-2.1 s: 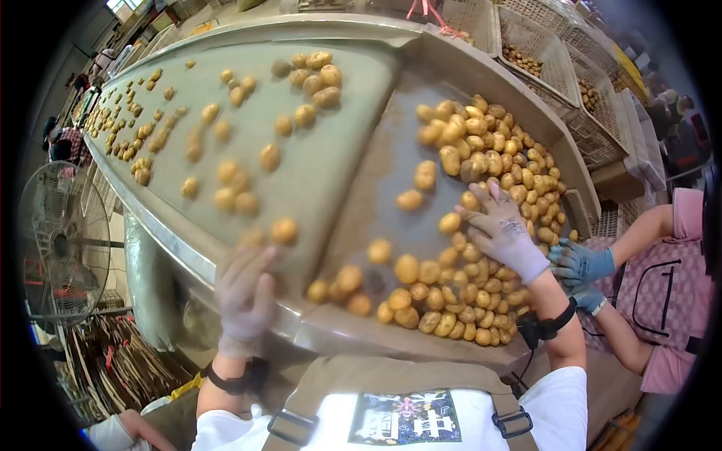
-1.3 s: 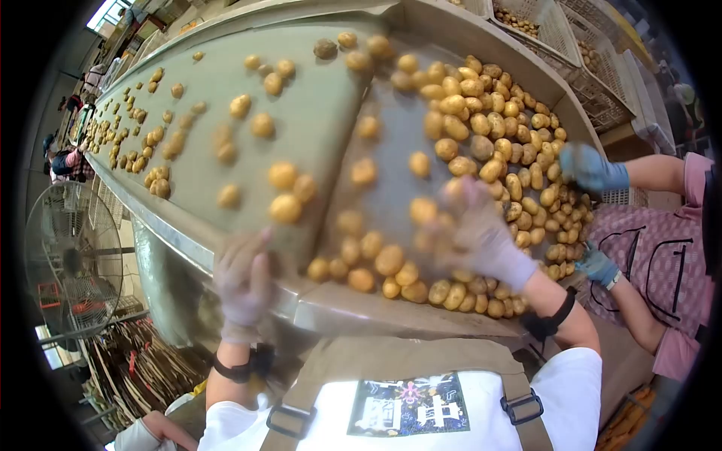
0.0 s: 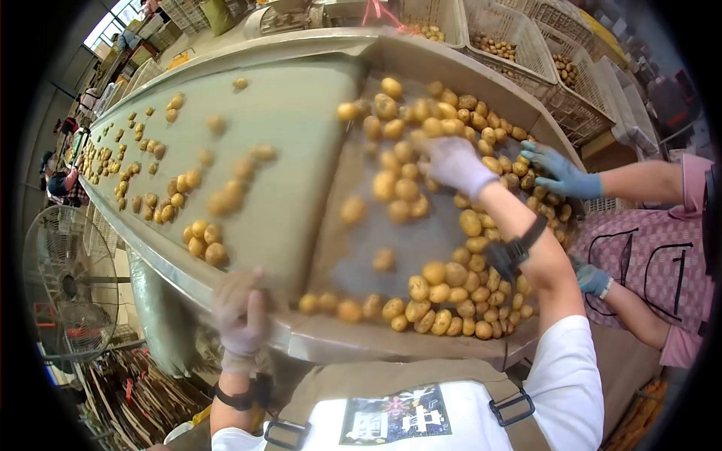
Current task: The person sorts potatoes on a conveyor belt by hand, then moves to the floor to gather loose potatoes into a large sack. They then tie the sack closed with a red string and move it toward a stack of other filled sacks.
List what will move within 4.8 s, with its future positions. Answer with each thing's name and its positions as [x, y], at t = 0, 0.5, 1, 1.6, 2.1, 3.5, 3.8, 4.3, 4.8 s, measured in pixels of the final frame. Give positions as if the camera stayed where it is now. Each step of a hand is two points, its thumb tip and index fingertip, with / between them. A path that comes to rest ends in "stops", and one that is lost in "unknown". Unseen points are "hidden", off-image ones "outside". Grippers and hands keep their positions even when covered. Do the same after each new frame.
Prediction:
brownish potato: hidden hidden [326, 179] outside hidden hidden hidden hidden hidden
left hand: [257, 294]/[258, 275] [224, 282]/[225, 264] [199, 276]/[201, 260] [172, 269]/[175, 252] [150, 255]/[155, 240] [112, 220]/[118, 213] [107, 215]/[114, 213] [102, 212]/[107, 205] [96, 207]/[100, 201]
right hand: [423, 159]/[421, 154] [378, 182]/[377, 168] [337, 187]/[330, 173] outside [319, 293]/[304, 251] [176, 276]/[189, 238] [245, 205]/[257, 170] [211, 133]/[227, 110] [247, 101]/[263, 92]

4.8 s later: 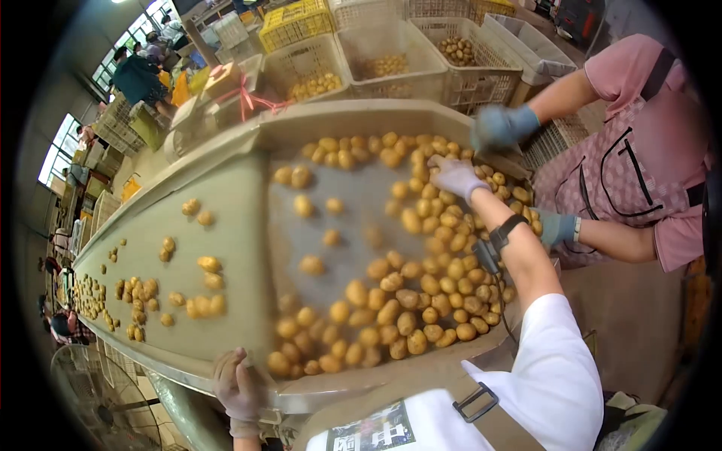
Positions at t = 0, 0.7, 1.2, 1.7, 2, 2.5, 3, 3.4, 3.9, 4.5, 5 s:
oval yellow potato: [435, 173] [559, 256] [499, 225] [509, 229] [497, 217] [478, 253] [453, 271] hidden hidden hidden hidden
left hand: [241, 366]/[242, 354] [573, 265]/[563, 218] [497, 187]/[496, 201] [506, 208]/[503, 192] [493, 214]/[483, 211] [484, 234]/[465, 254] [237, 251]/[245, 269] [135, 419]/[142, 419] [174, 407]/[153, 386] [134, 389]/[140, 370] [141, 399]/[143, 383]
right hand: [434, 171]/[436, 161] [565, 261]/[555, 234] [512, 240]/[500, 193] [531, 223]/[497, 202] [527, 216]/[497, 198] [488, 244]/[472, 250] [462, 285]/[445, 251] [423, 305]/[406, 273] [406, 265]/[399, 236] [295, 361]/[250, 331] [328, 337]/[283, 304]

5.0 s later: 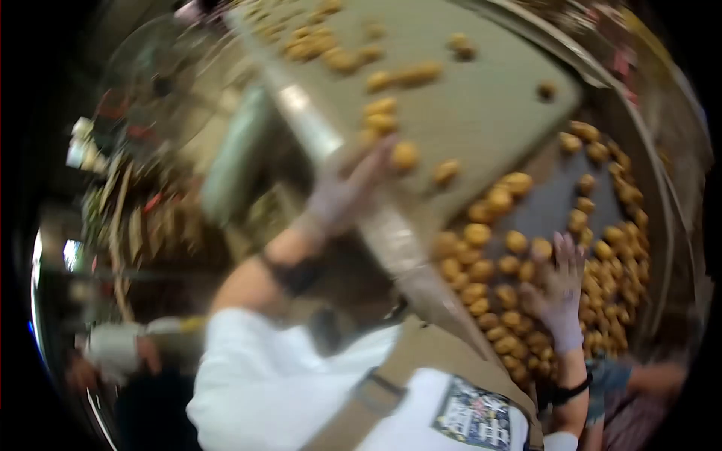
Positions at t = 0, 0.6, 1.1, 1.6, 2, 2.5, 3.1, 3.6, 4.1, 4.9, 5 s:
small yellow potato: hidden hidden hidden hidden hidden [599, 84] [579, 39] [655, 68] hidden hidden hidden
left hand: [378, 155]/[391, 145] [353, 138]/[367, 124] [349, 119]/[361, 110] [324, 98]/[336, 90] [307, 80]/[323, 73] [293, 66]/[307, 59] [277, 47]/[289, 39] [274, 47]/[286, 40] [265, 38]/[277, 32] [245, 25]/[257, 20] [244, 25]/[256, 20]
right hand: [532, 281]/[546, 241] [564, 291]/[597, 267] [436, 218]/[428, 185] [540, 253]/[575, 230] [550, 212]/[567, 187] [599, 88]/[599, 92] [571, 36]/[572, 33] [647, 65]/[644, 61] [572, 57]/[573, 37] [378, 70]/[386, 50] [491, 61]/[501, 39]

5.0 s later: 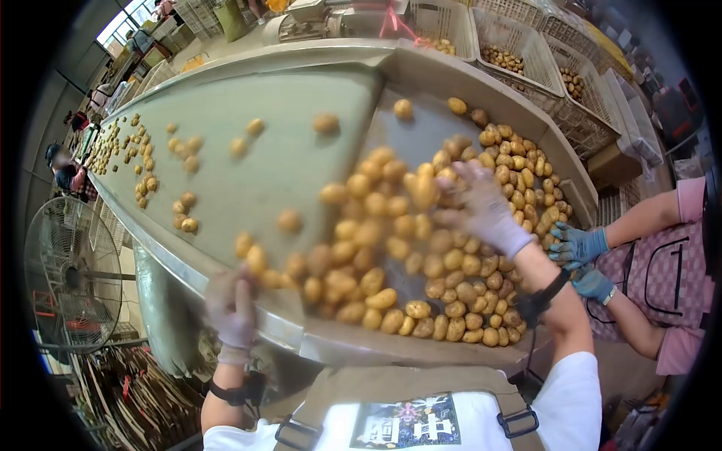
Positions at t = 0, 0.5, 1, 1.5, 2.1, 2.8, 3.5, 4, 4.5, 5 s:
left hand: [241, 284]/[244, 271] [221, 275]/[225, 261] [203, 271]/[207, 260] [178, 253]/[181, 242] [156, 237]/[160, 228] [136, 225]/[141, 216] [126, 225]/[129, 218] [116, 213]/[122, 206] [111, 207]/[116, 203] [106, 199]/[110, 195]
right hand: [446, 212]/[441, 184] [407, 239]/[397, 223] [426, 155]/[431, 142] [380, 279]/[369, 260] [349, 202]/[357, 169] [247, 225]/[248, 224] [263, 220]/[259, 184] [167, 238]/[167, 206] [223, 233]/[229, 234] [210, 144]/[213, 130]

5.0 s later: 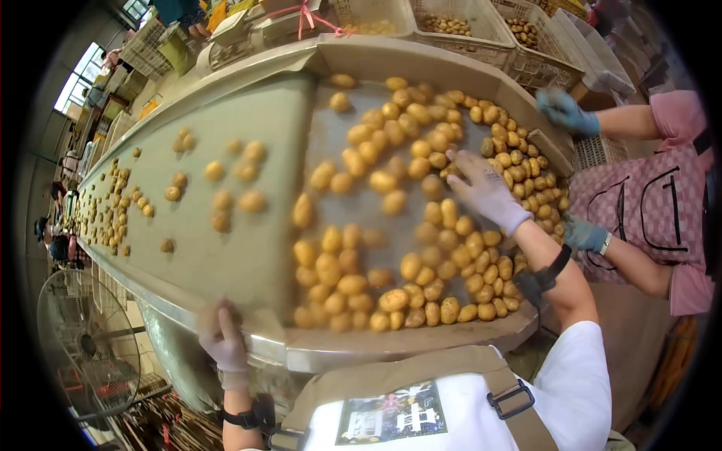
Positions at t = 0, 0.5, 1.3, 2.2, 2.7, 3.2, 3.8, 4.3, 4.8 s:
round yellow potato: hidden hidden hidden hidden [276, 219] [224, 261] hidden hidden hidden
left hand: [222, 309]/[224, 297] [208, 309]/[210, 298] [192, 315]/[192, 304] [153, 301]/[155, 290] [139, 291]/[140, 281] [127, 286]/[128, 275] [116, 279]/[118, 270] [109, 276]/[111, 268] [106, 271]/[108, 266]
right hand: [456, 177]/[453, 158] [461, 125]/[463, 108] [445, 90]/[451, 81] [262, 318]/[228, 300] [287, 247]/[276, 226] [221, 274]/[226, 259] [205, 282]/[201, 271] [151, 131]/[144, 121] [187, 277]/[173, 257]

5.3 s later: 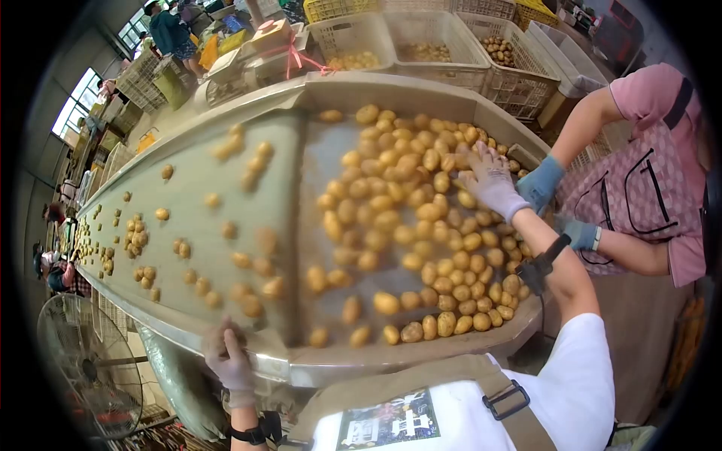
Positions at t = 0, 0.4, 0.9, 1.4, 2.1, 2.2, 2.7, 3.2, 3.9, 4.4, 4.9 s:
left hand: [228, 330]/[229, 320] [205, 324]/[207, 317] [179, 316]/[183, 308] [163, 312]/[167, 304] [149, 310]/[153, 304] [148, 310]/[152, 304] [141, 308]/[142, 300] [130, 305]/[132, 298] [118, 302]/[120, 295] [107, 299]/[109, 295] [96, 301]/[96, 297]
right hand: [454, 177]/[460, 150] [394, 294]/[372, 265] [398, 301]/[391, 267] [332, 350]/[331, 317] [347, 300]/[352, 293] [304, 298]/[308, 289] [240, 265]/[247, 257] [233, 299]/[213, 279] [218, 311]/[212, 298] [244, 245]/[251, 229] [154, 223]/[159, 207]

